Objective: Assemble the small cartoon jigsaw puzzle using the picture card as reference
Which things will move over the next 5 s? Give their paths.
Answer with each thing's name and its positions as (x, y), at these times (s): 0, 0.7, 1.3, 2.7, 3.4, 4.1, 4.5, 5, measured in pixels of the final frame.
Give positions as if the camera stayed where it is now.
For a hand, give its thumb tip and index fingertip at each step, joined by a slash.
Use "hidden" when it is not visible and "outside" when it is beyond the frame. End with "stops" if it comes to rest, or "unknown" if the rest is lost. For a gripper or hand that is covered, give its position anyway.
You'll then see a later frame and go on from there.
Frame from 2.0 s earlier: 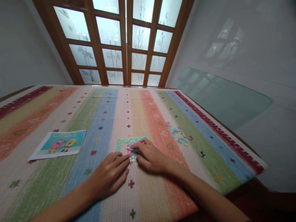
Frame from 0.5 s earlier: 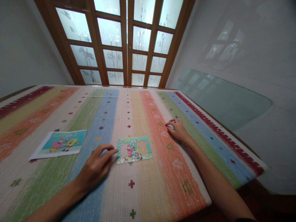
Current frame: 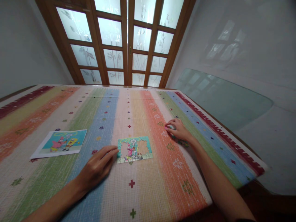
pink puzzle piece: hidden (163, 130) (130, 152) (126, 153) (126, 153) (127, 153) stops
left hand: (113, 156)/(120, 153) (114, 157)/(122, 153) (115, 157)/(125, 152) (118, 160)/(125, 159) (119, 161)/(128, 157) (118, 162)/(129, 158) (119, 163)/(130, 157) (119, 163)/(131, 156)
right hand: (167, 128)/(165, 128) (164, 129)/(164, 131) (131, 154)/(129, 154) (131, 163)/(126, 160) (131, 164)/(126, 159) (131, 163)/(126, 155) stops

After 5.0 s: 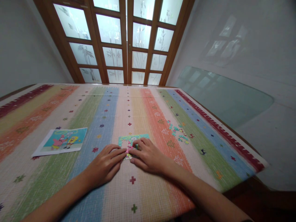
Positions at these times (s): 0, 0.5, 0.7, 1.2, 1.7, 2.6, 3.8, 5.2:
yellow and brown puzzle piece: hidden hidden hidden (180, 129) (177, 128) (148, 144) (143, 146) (140, 150)
right hand: (130, 161)/(128, 153) (148, 138)/(147, 136) (166, 127)/(164, 127) (183, 132)/(177, 130) (177, 129)/(177, 129) (151, 143)/(149, 145) (145, 147)/(145, 147) (141, 149)/(140, 152)

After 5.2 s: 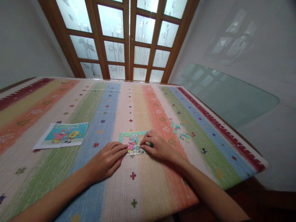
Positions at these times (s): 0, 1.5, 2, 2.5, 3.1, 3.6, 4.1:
yellow puzzle piece: hidden (185, 133) (184, 132) (175, 128) (141, 141) stops
right hand: (142, 146)/(140, 148) (186, 134)/(187, 135) (185, 133)/(184, 131) (173, 127)/(175, 127) (142, 140)/(140, 142) (142, 141)/(140, 143) (141, 143)/(141, 144)

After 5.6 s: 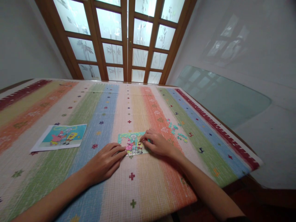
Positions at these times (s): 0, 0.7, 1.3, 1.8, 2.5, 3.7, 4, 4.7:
turquoise puzzle piece: hidden (179, 123) (165, 128) (146, 144) stops
right hand: (144, 141)/(141, 144) (181, 124)/(177, 123) (166, 124)/(166, 124) (147, 144)/(145, 145) (147, 145)/(146, 147) (149, 146)/(148, 147) (149, 146)/(147, 148) (179, 141)/(180, 140)

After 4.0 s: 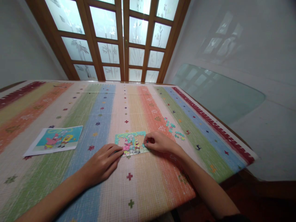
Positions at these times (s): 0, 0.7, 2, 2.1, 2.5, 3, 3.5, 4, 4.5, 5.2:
turquoise and yellow puzzle piece: hidden (175, 136) (141, 144) stops
right hand: (147, 146)/(145, 147) (176, 139)/(177, 138) (143, 145)/(141, 146) (141, 145)/(139, 147) (140, 146)/(138, 146) (141, 146)/(141, 146) (142, 147)/(141, 147) (144, 143)/(140, 146) (149, 144)/(142, 148) (154, 137)/(151, 139)

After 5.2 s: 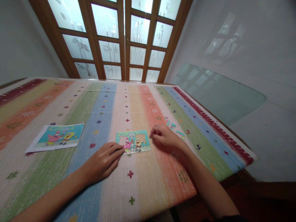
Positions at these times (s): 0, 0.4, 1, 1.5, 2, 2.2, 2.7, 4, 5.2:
turquoise puzzle piece: hidden hidden (183, 136) (172, 131) (169, 127) (174, 126) (172, 125) (174, 126) (164, 126)
right hand: (155, 136)/(151, 138) (179, 123)/(177, 128) (184, 138)/(185, 137) (172, 133)/(173, 131) (172, 129)/(169, 127) (177, 129)/(172, 127) (174, 127)/(171, 126) (178, 129)/(172, 128) (170, 131)/(165, 131)

